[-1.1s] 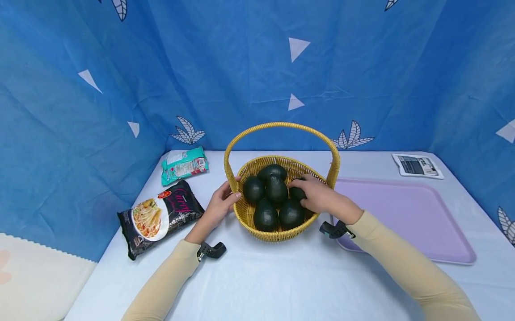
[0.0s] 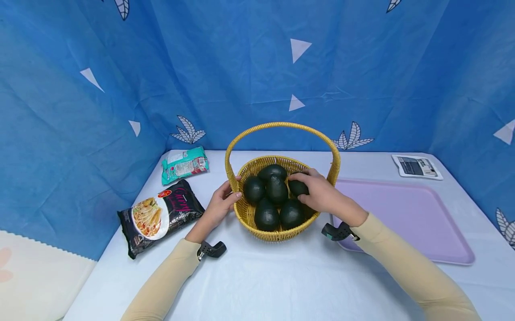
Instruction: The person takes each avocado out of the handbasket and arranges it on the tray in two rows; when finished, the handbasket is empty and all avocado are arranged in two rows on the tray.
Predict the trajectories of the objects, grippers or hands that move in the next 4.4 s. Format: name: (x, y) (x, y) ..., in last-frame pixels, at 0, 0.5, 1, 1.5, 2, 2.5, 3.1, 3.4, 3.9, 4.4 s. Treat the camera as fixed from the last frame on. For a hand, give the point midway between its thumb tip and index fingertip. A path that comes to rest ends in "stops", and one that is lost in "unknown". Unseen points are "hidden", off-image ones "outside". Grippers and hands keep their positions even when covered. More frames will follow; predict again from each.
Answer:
dark green avocado: (301, 189) (302, 190) (313, 198) (336, 210) (347, 207) (349, 195) (346, 188) stops
right hand: (295, 188) (296, 189) (311, 199) (334, 211) (346, 205) (347, 192) (342, 183) stops

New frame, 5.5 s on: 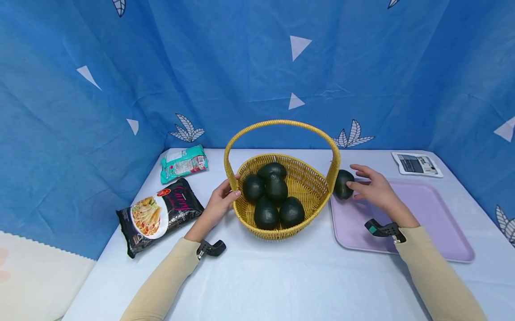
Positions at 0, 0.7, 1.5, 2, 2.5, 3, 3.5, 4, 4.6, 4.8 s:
dark green avocado: (291, 211) (291, 211) (291, 211) (291, 211) (291, 211) (291, 212) (291, 212) (292, 211) (296, 199) (296, 198)
right hand: (351, 173) (363, 167) (325, 197) (297, 194) (288, 203) (284, 208) (282, 209) (284, 209) (290, 196) (290, 195)

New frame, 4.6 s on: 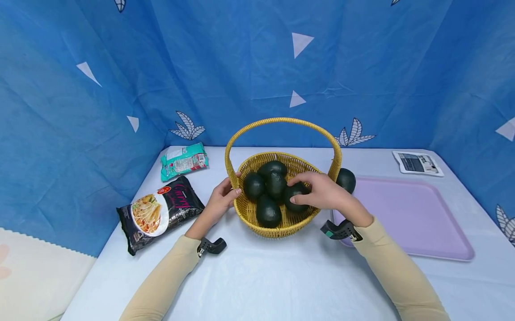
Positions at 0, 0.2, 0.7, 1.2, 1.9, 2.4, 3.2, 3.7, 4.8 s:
dark green avocado: (297, 197) (297, 197) (300, 196) (318, 206) (355, 208) (372, 192) (386, 189) stops
right hand: (291, 194) (291, 193) (298, 190) (316, 203) (356, 202) (373, 187) (385, 181) (388, 178) (388, 177)

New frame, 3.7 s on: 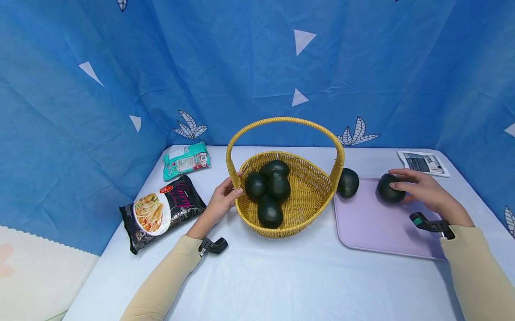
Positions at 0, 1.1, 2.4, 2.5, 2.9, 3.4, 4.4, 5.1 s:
right hand: (392, 179) (393, 178) (407, 176) (412, 175) (397, 177) (344, 201) (279, 209) (261, 212)

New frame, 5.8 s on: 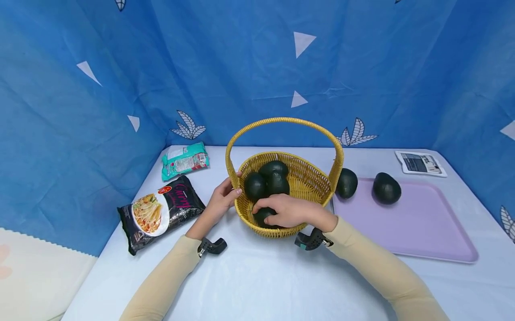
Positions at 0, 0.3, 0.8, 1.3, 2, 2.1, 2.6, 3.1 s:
dark green avocado: (266, 215) (270, 215) (272, 214) (284, 205) (311, 204) (315, 204) (340, 210) (388, 198)
right hand: (258, 219) (262, 221) (264, 219) (278, 204) (309, 205) (313, 206) (339, 211) (390, 194)

